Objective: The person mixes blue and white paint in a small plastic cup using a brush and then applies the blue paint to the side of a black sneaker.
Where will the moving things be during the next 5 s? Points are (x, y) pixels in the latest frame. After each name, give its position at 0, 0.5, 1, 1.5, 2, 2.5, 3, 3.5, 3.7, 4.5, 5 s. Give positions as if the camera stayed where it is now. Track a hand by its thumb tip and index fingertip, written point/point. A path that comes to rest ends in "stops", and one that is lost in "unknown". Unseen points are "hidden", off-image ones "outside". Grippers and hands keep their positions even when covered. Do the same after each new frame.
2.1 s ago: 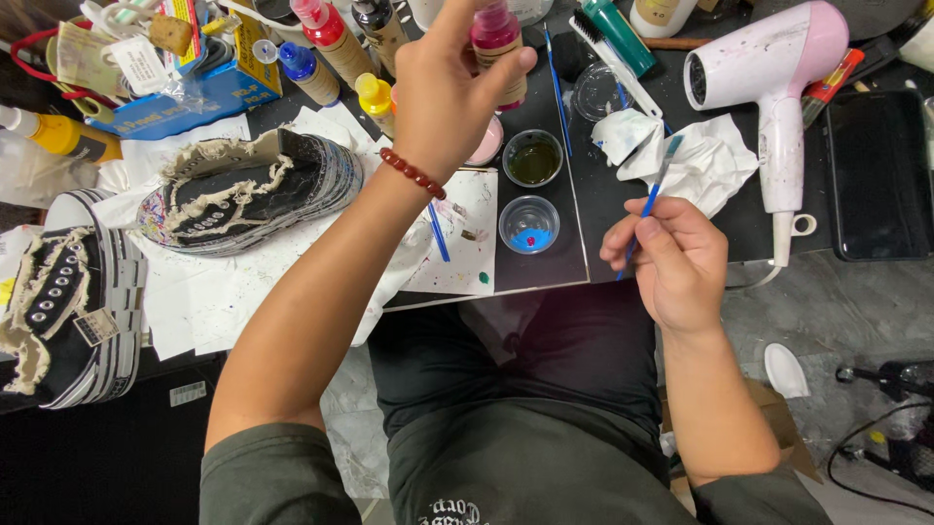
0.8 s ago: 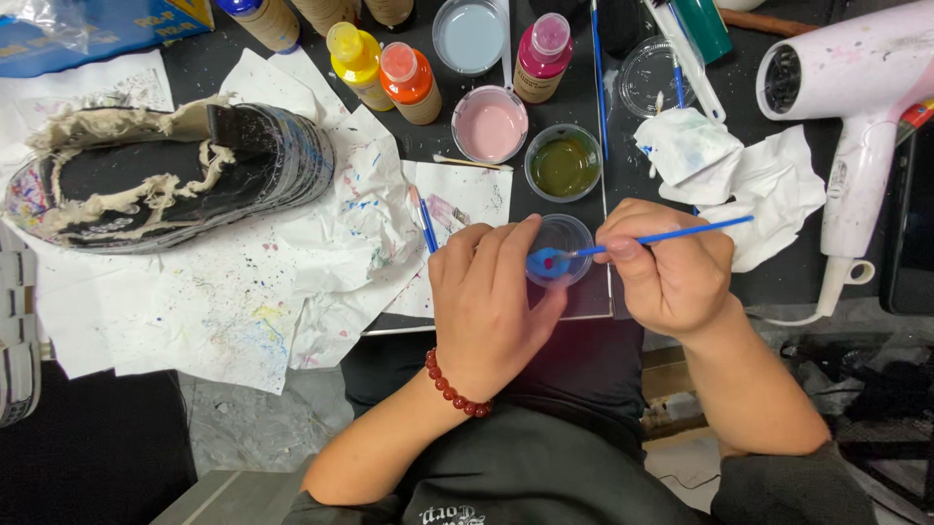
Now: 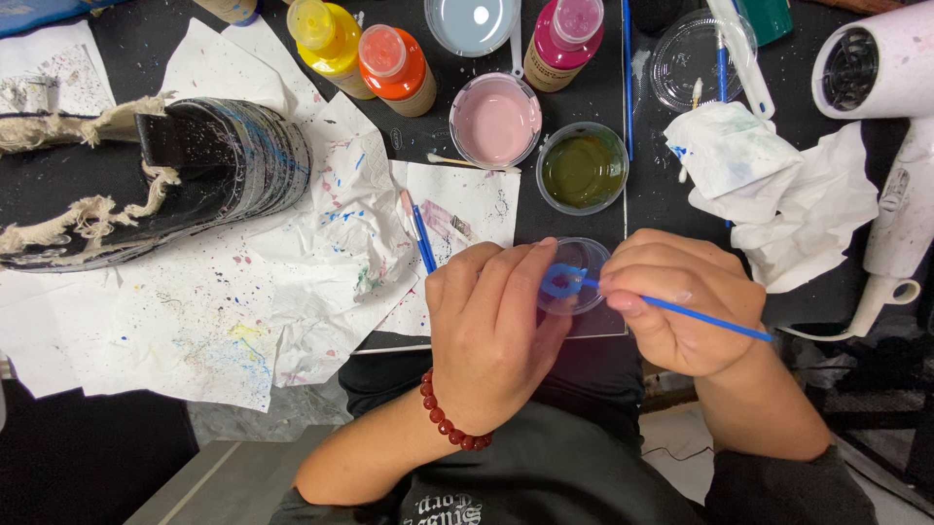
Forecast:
clear plastic cup of blue paint: (572, 276) (587, 300) (594, 403) (572, 450) (564, 451) (561, 452) (552, 447) (548, 448) (546, 443) (541, 433) (533, 445)
long blue flat paintbrush: (665, 305) (699, 344) outside outside outside outside outside outside outside outside outside
left hand: (561, 299)/(550, 239) (571, 317)/(566, 265) (581, 417)/(562, 369) (563, 451)/(534, 431) (562, 455)/(525, 439) (560, 452)/(519, 438) (555, 447)/(508, 433) (550, 446)/(505, 434) (550, 442)/(507, 433) (549, 430)/(498, 424) (547, 444)/(495, 438)
right hand: (609, 282)/(618, 271) (632, 321)/(644, 306) (671, 510)/(682, 460) outside outside outside outside outside outside outside/(606, 521) outside/(612, 516)

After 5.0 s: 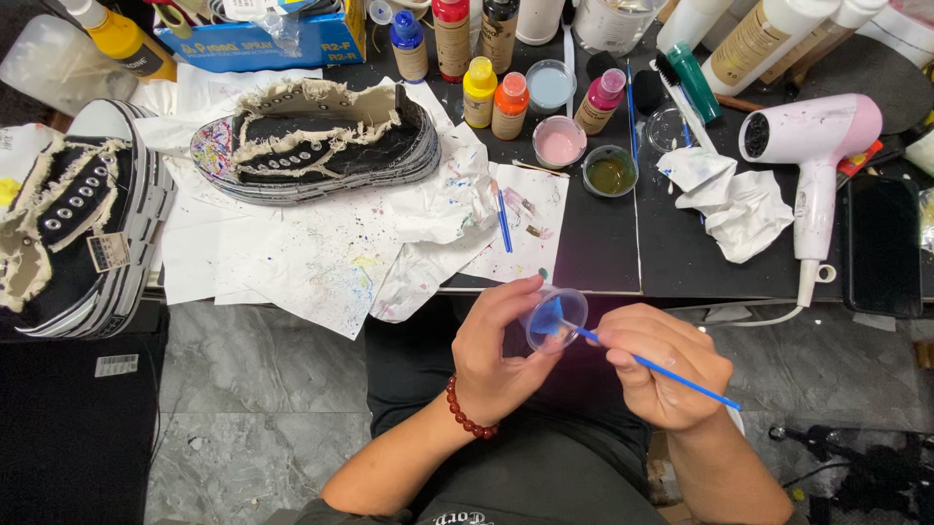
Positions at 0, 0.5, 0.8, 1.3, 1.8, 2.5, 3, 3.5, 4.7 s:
long blue flat paintbrush: (647, 365) (645, 370) (648, 377) (643, 367) (639, 379) (635, 365) (628, 348) (625, 362) (636, 371)
left hand: (563, 327)/(533, 292) (562, 324)/(534, 287) (558, 321)/(530, 287) (561, 325)/(533, 291) (558, 325)/(529, 290) (563, 327)/(529, 289) (561, 326)/(531, 292) (557, 330)/(527, 292) (559, 346)/(533, 296)
right hand: (607, 350)/(609, 331) (596, 348)/(606, 335) (600, 349)/(605, 337) (598, 345)/(603, 332) (594, 344)/(601, 335) (583, 340)/(594, 330) (580, 331)/(592, 326) (585, 340)/(589, 332) (584, 362)/(590, 340)

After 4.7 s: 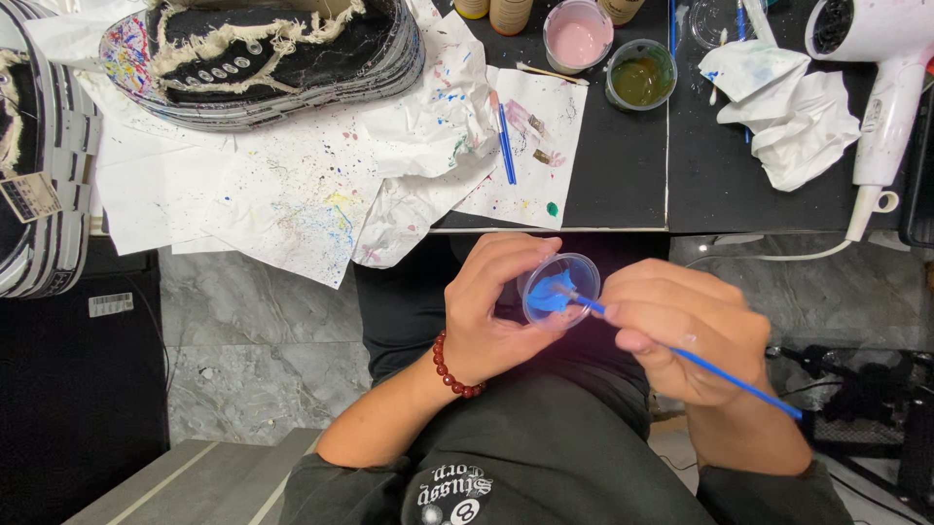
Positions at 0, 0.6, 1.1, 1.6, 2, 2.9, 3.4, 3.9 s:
clear plastic cup of blue paint: (560, 290) (559, 290) (575, 286) (575, 277) (554, 281) (548, 295) (551, 292) (550, 281)
long blue flat paintbrush: (676, 351) (675, 340) (675, 335) (686, 335) (663, 333) (669, 357) (658, 363) (657, 348)
left hand: (574, 305)/(547, 250) (574, 303)/(548, 248) (588, 296)/(565, 245) (588, 289)/(561, 246) (575, 292)/(542, 249) (568, 320)/(536, 257) (566, 317)/(540, 253) (565, 305)/(537, 247)
right hand: (611, 339)/(619, 310) (607, 332)/(616, 308) (624, 322)/(635, 311) (633, 306)/(640, 296) (614, 312)/(621, 299) (599, 353)/(604, 317) (589, 360)/(600, 325) (607, 324)/(611, 307)

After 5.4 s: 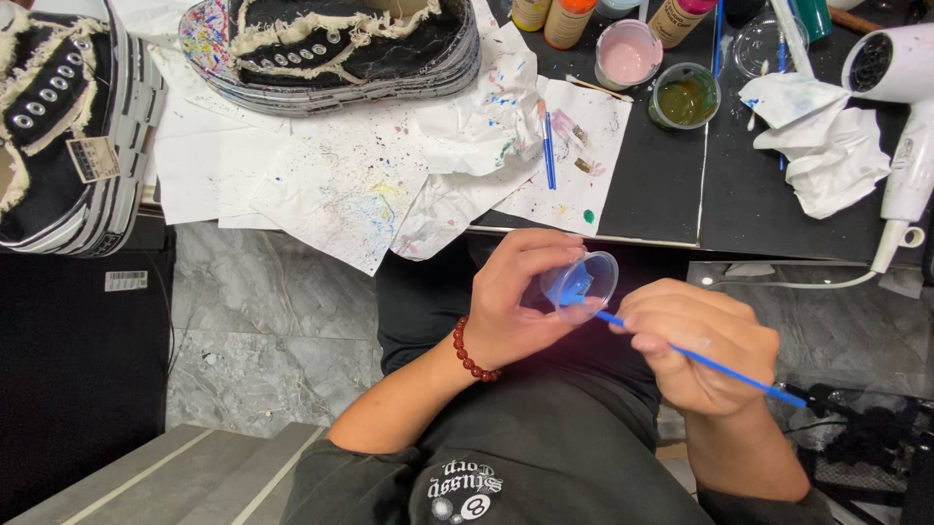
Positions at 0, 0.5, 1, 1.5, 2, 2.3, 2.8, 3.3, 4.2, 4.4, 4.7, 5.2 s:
long blue flat paintbrush: (686, 353) (697, 347) (684, 348) (691, 347) (696, 341) (679, 365) (684, 357) (688, 339) (692, 341) (691, 342) (700, 341) (700, 338)
right hand: (639, 321)/(641, 311) (632, 336)/(640, 313) (638, 320)/(644, 310) (639, 315)/(642, 305) (636, 326)/(643, 307) (624, 335)/(635, 314) (624, 336)/(633, 314) (623, 321)/(638, 306) (646, 319)/(646, 299) (645, 318)/(643, 302) (648, 317)/(645, 301) (635, 320)/(642, 307)

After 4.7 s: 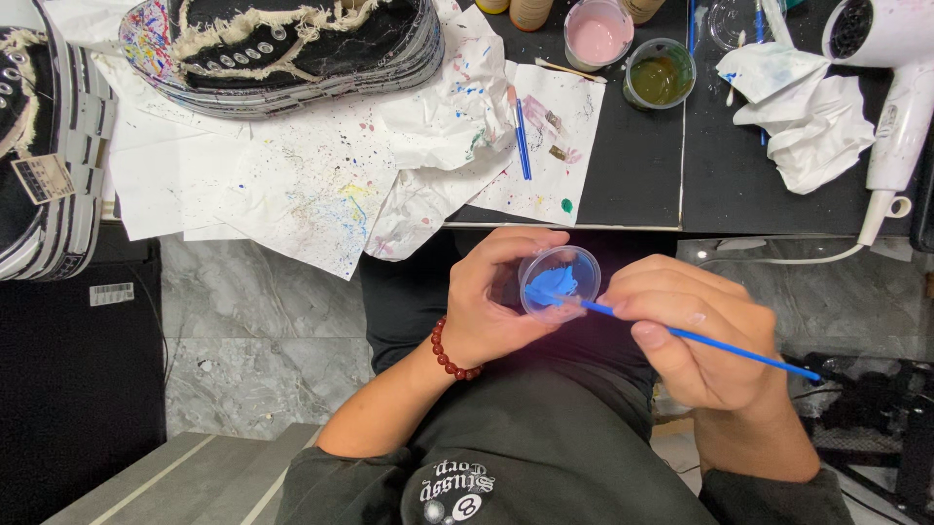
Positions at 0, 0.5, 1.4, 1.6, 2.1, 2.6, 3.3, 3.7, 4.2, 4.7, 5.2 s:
long blue flat paintbrush: (686, 335) (685, 331) (679, 332) (677, 335) (691, 322) (671, 337) (679, 348) (684, 356) (670, 328) (684, 327) (690, 308)
right hand: (631, 312)/(628, 296) (618, 315)/(624, 302) (610, 319)/(619, 308) (617, 320)/(621, 308) (622, 304)/(627, 297) (618, 308)/(627, 301) (618, 322)/(624, 313) (623, 319)/(629, 311) (624, 304)/(624, 299) (640, 296)/(640, 291) (652, 287)/(646, 281)

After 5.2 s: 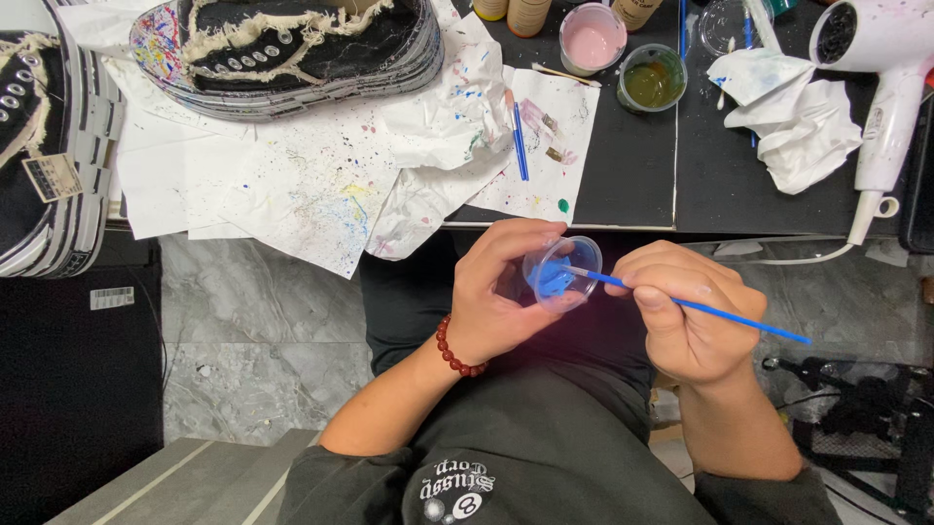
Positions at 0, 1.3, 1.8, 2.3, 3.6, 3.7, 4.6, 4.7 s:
clear plastic cup of blue paint: (563, 271) (560, 275) (562, 277) (558, 266) (538, 271) (514, 280) (470, 213) (468, 219)
long blue flat paintbrush: (680, 302) (677, 355) (715, 299) (738, 288) (722, 246) (718, 230) (607, 127) (566, 111)
left hand: (578, 296)/(555, 235) (574, 302)/(550, 238) (577, 304)/(553, 240) (575, 297)/(551, 233) (555, 301)/(527, 235) (538, 305)/(501, 242) (491, 249)/(443, 181) (493, 246)/(441, 176)
right hand: (643, 281)/(637, 276) (628, 328)/(630, 308) (681, 282)/(659, 270) (714, 278)/(684, 272) (728, 237)/(697, 242) (726, 221)/(698, 229) (603, 112)/(611, 116) (556, 97)/(566, 102)

